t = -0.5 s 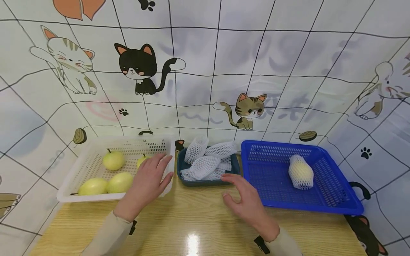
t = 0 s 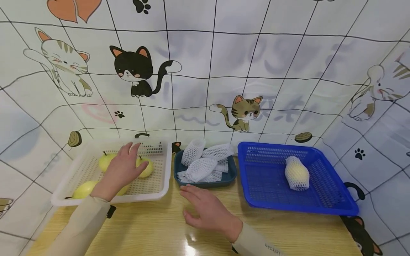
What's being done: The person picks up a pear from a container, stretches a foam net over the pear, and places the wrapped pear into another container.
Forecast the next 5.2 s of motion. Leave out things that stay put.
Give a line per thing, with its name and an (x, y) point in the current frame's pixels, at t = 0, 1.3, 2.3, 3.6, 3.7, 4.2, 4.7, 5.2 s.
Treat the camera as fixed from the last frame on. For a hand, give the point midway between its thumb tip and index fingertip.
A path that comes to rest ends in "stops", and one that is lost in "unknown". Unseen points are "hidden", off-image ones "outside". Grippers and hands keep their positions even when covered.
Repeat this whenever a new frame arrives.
yellow pear: (145, 168) (143, 167) (143, 164) (187, 163) (193, 172) (200, 196) (204, 203) (207, 203)
left hand: (145, 154) (153, 162) (152, 161) (194, 162) (200, 172) (208, 196) (211, 203) (212, 204)
right hand: (185, 202) (166, 207) (165, 206) (221, 168) (221, 170) (218, 186) (210, 198) (210, 199)

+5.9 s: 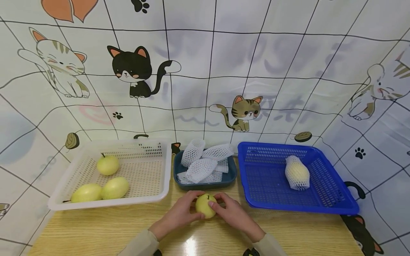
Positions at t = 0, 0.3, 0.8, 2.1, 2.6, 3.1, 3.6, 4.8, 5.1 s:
white foam net sleeve: (201, 170) (201, 170) (201, 170) (200, 171) (201, 169) (204, 164) (205, 171) (204, 193) (205, 195)
left hand: (208, 204) (204, 199) (200, 188) (197, 192) (196, 191) (196, 191) (197, 179) (202, 174) (203, 177)
right hand: (213, 201) (218, 194) (213, 175) (209, 167) (212, 165) (215, 161) (216, 167) (214, 187) (214, 188)

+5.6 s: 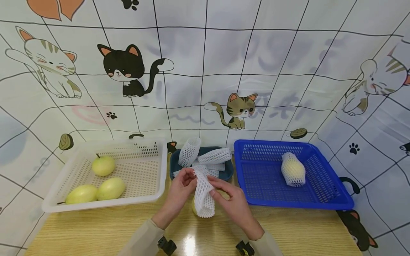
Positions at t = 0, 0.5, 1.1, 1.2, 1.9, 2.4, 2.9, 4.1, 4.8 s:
white foam net sleeve: (204, 195) (205, 198) (208, 203) (207, 204) (201, 202) (201, 197) (208, 193) (204, 199) (203, 202)
left hand: (200, 177) (201, 180) (205, 183) (205, 183) (202, 182) (198, 179) (200, 178) (197, 191) (197, 193)
right hand: (212, 188) (212, 188) (211, 178) (209, 179) (219, 181) (215, 182) (216, 183) (213, 187) (211, 191)

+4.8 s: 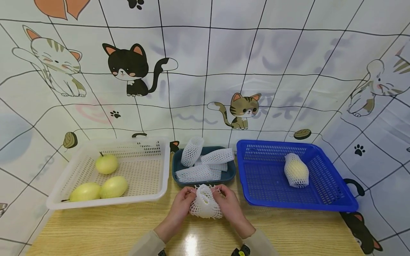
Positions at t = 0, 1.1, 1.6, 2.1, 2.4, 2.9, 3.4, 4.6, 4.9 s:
left hand: (199, 192) (199, 196) (198, 199) (197, 198) (198, 197) (196, 200) (198, 204) (197, 207) (205, 205)
right hand: (214, 191) (218, 194) (218, 196) (219, 197) (219, 198) (220, 198) (220, 201) (223, 201) (216, 202)

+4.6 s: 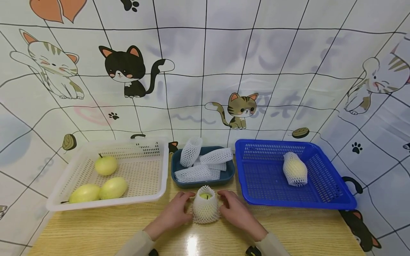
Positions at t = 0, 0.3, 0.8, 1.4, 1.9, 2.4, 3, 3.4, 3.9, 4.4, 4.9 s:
yellow pear: (206, 208) (206, 207) (205, 205) (205, 204) (204, 197) (202, 191) (200, 189) (203, 190) (206, 191) (206, 189) (208, 184)
white foam net sleeve: (206, 206) (206, 205) (205, 203) (205, 203) (204, 197) (202, 192) (200, 189) (203, 191) (206, 192) (206, 189) (208, 184)
left hand: (196, 207) (203, 205) (208, 205) (208, 204) (204, 192) (201, 188) (202, 186) (203, 188) (206, 188) (204, 188) (206, 185)
right hand: (222, 201) (215, 202) (210, 205) (210, 205) (215, 198) (218, 200) (214, 207) (220, 197) (219, 182) (218, 182) (217, 176)

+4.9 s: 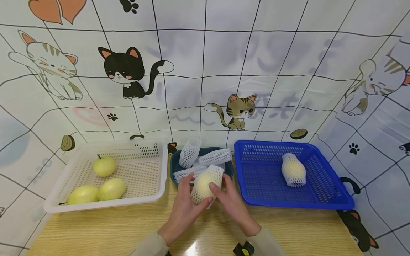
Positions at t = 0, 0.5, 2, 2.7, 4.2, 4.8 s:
yellow pear: (208, 185) (211, 182) (265, 169) (274, 155) (272, 166) (272, 167)
white foam net sleeve: (208, 185) (212, 182) (266, 169) (274, 155) (272, 167) (272, 167)
right hand: (216, 177) (217, 175) (272, 159) (276, 145) (271, 164) (272, 166)

